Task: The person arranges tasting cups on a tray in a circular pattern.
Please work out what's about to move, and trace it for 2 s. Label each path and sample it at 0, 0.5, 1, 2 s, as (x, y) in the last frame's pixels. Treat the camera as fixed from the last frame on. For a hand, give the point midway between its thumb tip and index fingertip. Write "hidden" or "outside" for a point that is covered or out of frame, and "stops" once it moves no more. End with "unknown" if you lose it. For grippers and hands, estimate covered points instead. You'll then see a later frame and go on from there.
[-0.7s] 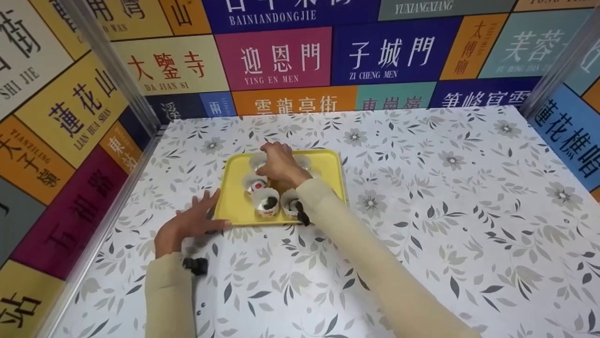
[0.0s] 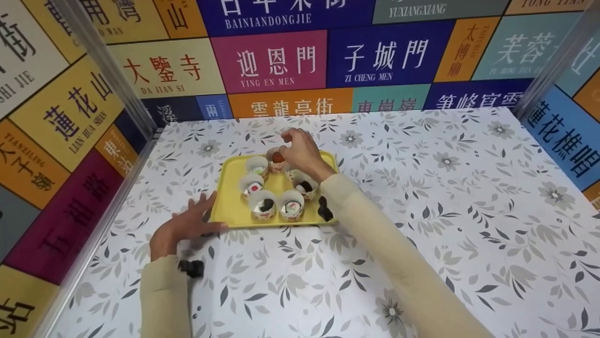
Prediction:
left hand: (229, 204) (230, 200) (244, 178) (266, 156)
right hand: (286, 139) (314, 138) (354, 143) (411, 124)

